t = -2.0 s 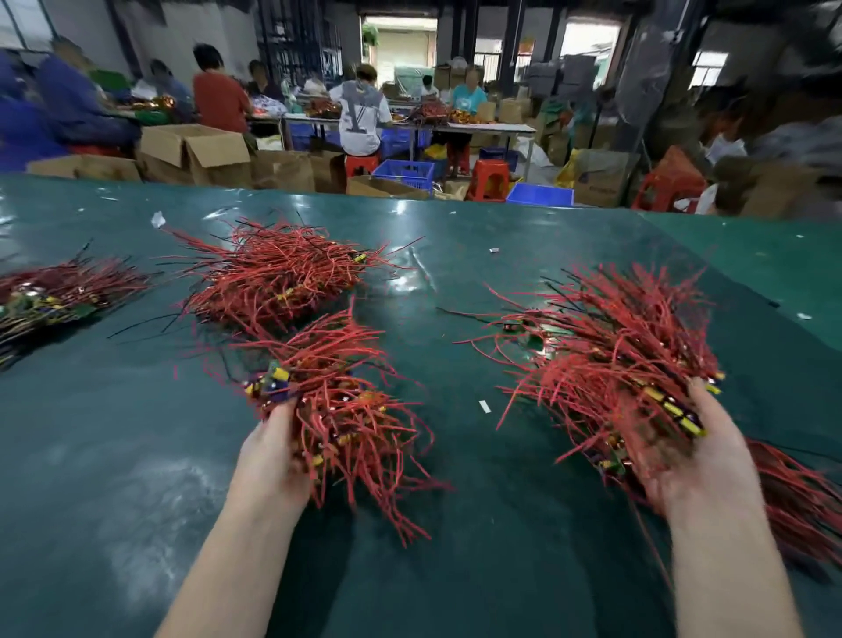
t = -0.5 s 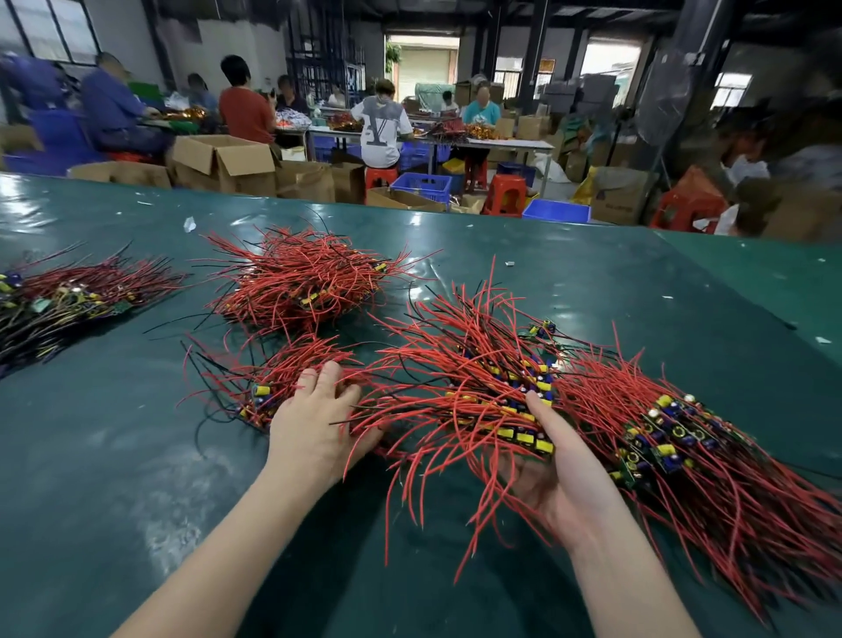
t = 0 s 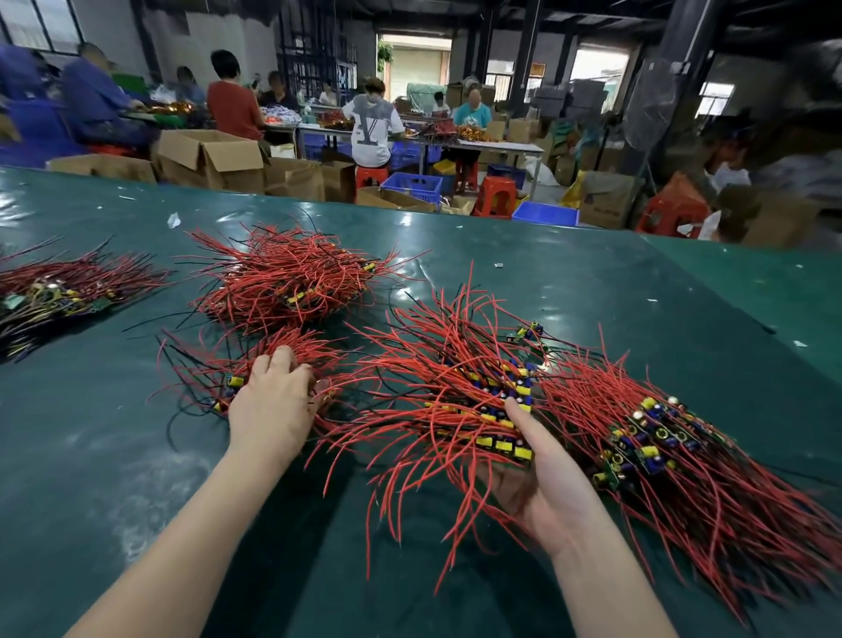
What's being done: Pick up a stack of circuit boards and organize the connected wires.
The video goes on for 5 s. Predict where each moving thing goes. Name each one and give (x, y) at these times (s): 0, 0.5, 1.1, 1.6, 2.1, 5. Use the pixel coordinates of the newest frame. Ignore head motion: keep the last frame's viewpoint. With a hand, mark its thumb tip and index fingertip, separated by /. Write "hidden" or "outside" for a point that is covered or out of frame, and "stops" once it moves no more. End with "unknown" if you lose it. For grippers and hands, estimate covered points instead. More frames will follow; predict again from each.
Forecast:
circuit board panel with tangled red wires: (257, 375) (245, 410) (225, 409) (192, 405) (191, 418) (191, 418)
circuit board panel with red and black wires: (471, 399) (466, 402) (460, 403) (461, 407) (508, 371) (493, 419)
left hand: (322, 383)/(304, 376) (233, 424)/(218, 429) (296, 412)/(301, 367) (223, 437)/(247, 402) (394, 397)/(412, 383) unknown
right hand: (496, 401)/(477, 402) (498, 404)/(479, 405) (487, 410)/(472, 416) (487, 412)/(467, 415) (525, 392)/(494, 383) (490, 447)/(480, 433)

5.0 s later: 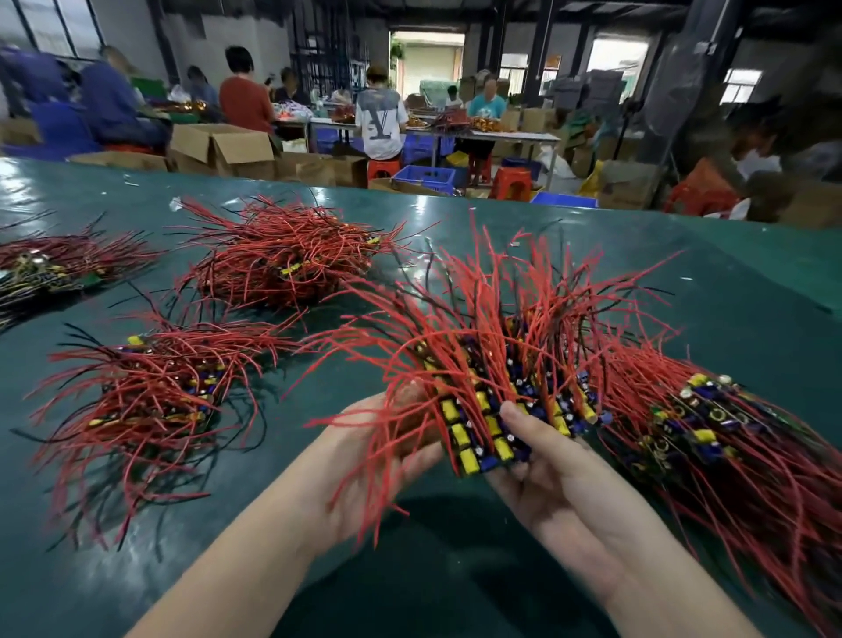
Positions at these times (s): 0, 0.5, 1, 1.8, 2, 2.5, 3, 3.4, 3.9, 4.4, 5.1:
circuit board panel with red and black wires: (507, 388) (538, 366) (519, 370) (509, 382) (510, 382) (501, 381) (494, 388) (498, 387) (502, 384) (505, 383) (485, 398)
right hand: (503, 422)/(491, 406) (527, 397)/(507, 372) (491, 433)/(490, 376) (482, 436)/(477, 381) (484, 441)/(478, 388) (474, 439)/(461, 387) (463, 442)/(459, 391) (475, 452)/(463, 397) (479, 435)/(472, 393) (479, 439)/(469, 385) (459, 463)/(441, 426)

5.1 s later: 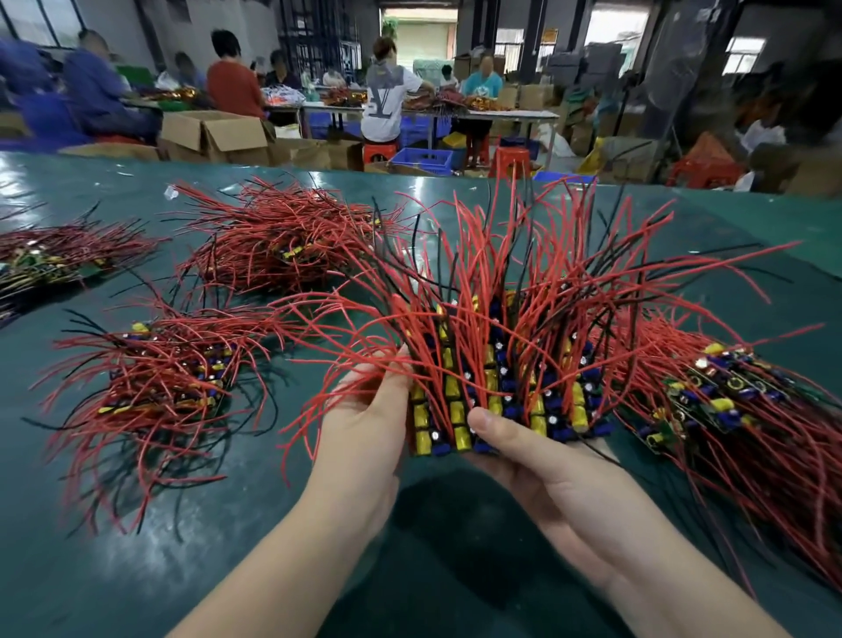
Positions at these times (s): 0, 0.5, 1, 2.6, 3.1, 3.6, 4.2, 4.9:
circuit board panel with red and black wires: (500, 368) (503, 381) (506, 380) (481, 385) (481, 387) (483, 391) (508, 343) (351, 315)
left hand: (404, 356)/(428, 360) (404, 370)/(428, 372) (390, 357)/(424, 402) (364, 389)/(391, 389) (363, 378)/(387, 365) (383, 385)/(430, 379) (268, 353)/(310, 351) (280, 343)/(325, 350)
right hand: (478, 431)/(456, 398) (479, 419)/(473, 374) (470, 413)/(463, 377) (447, 440)/(437, 403) (450, 439)/(436, 398) (458, 438)/(433, 402) (471, 385)/(457, 374) (345, 317)/(367, 354)

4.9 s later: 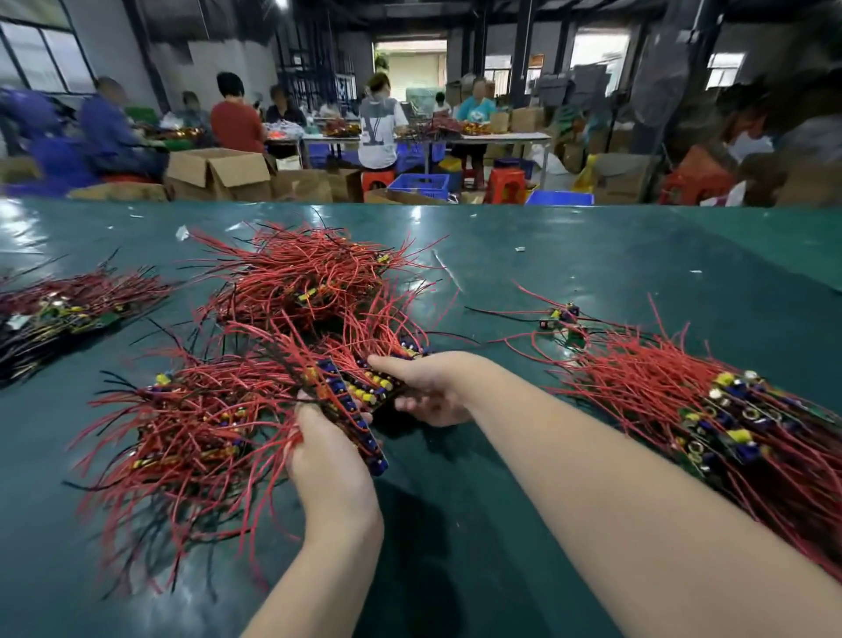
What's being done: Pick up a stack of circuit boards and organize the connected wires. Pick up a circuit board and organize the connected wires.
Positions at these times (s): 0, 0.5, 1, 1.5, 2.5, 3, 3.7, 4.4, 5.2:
circuit board panel with red and black wires: (372, 362) (412, 398) stops
narrow strip of wired circuit boards: (345, 414) (457, 418) (589, 433) (623, 468) (639, 504) (637, 506) (719, 422) (581, 483) (551, 516)
small single circuit board with wires: hidden hidden hidden hidden hidden hidden (406, 389) (419, 382) (493, 429)
left hand: (305, 393)/(349, 398) (453, 409)/(477, 405) (520, 447)/(531, 425) (539, 472)/(528, 436) (531, 479)/(525, 460) (528, 470)/(535, 465) (397, 376)/(402, 377) (411, 385)/(414, 373) (491, 431)/(484, 426)
right hand: (362, 359)/(386, 395) (485, 445)/(476, 435) (531, 451)/(515, 430) (547, 461)/(537, 443) (558, 476)/(534, 453) (559, 469)/(544, 457) (665, 375)/(683, 391) (534, 473)/(539, 421) (526, 455)/(529, 393)

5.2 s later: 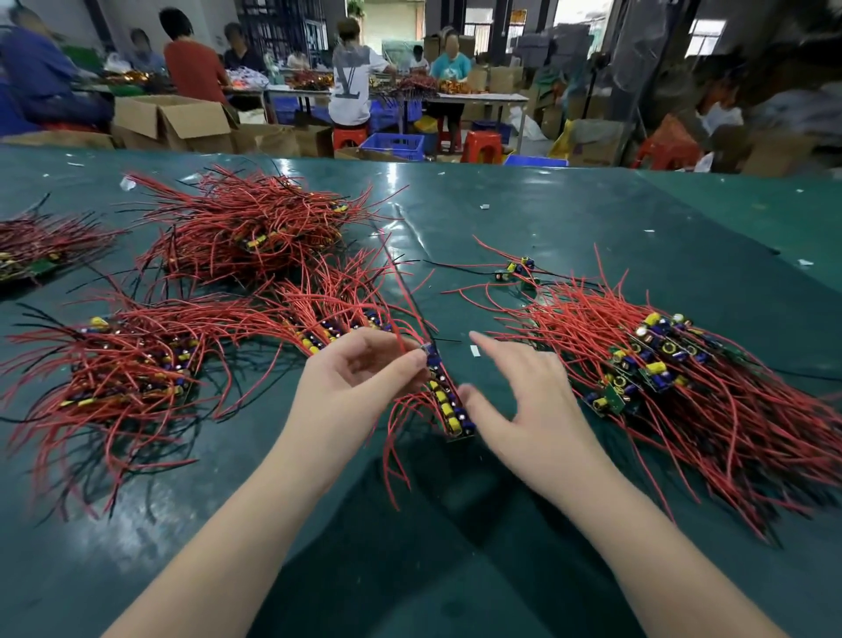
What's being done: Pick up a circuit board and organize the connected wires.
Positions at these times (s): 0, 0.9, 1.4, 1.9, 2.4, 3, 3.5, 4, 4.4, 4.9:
small single circuit board with wires: (424, 355) (433, 372) (444, 357) (448, 350) (445, 368) (442, 384) (445, 383) (463, 380) (462, 383) (449, 388)
left hand: (420, 356)/(417, 354) (409, 353)/(424, 349) (405, 347)/(419, 345) (408, 341)/(422, 341) (420, 357)/(438, 347) (402, 353)/(422, 324) (392, 343)/(409, 314) (387, 345)/(389, 330) (383, 339)/(386, 322) (382, 344)/(386, 335)
right hand: (459, 383)/(465, 328) (452, 380)/(450, 374) (468, 359)/(476, 361) (473, 354)/(484, 354) (464, 381)/(478, 364) (440, 390)/(446, 381) (453, 390)/(448, 385) (470, 380)/(457, 383) (468, 381)/(454, 383) (457, 390)/(444, 392)

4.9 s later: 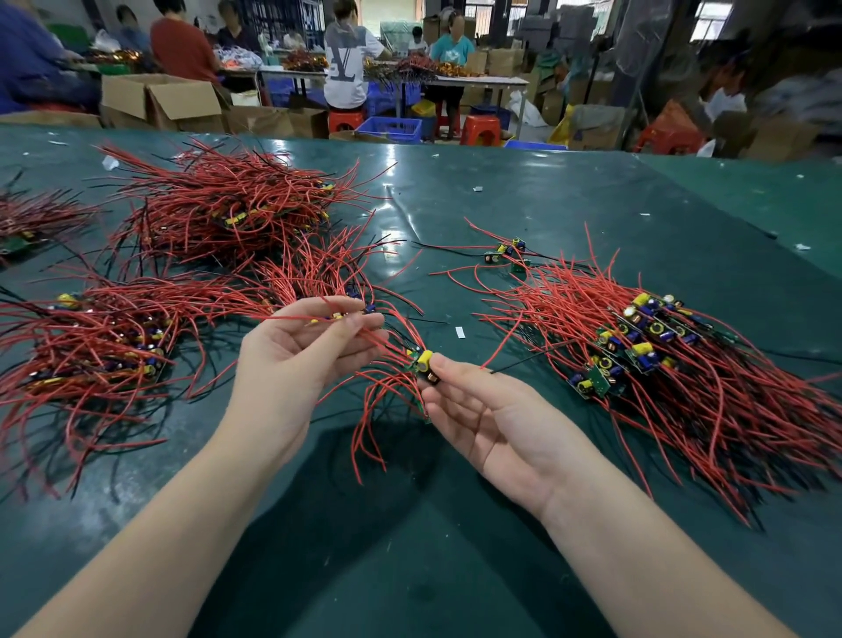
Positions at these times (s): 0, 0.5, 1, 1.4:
small single circuit board with wires: (425, 364) (456, 344) (442, 344) (458, 343)
left hand: (357, 318)/(361, 310) (343, 304)/(360, 294) (338, 306)/(356, 306) (341, 312)/(349, 309)
right hand: (432, 365)/(419, 368) (461, 343)/(451, 347) (445, 349)/(441, 351) (456, 348)/(460, 343)

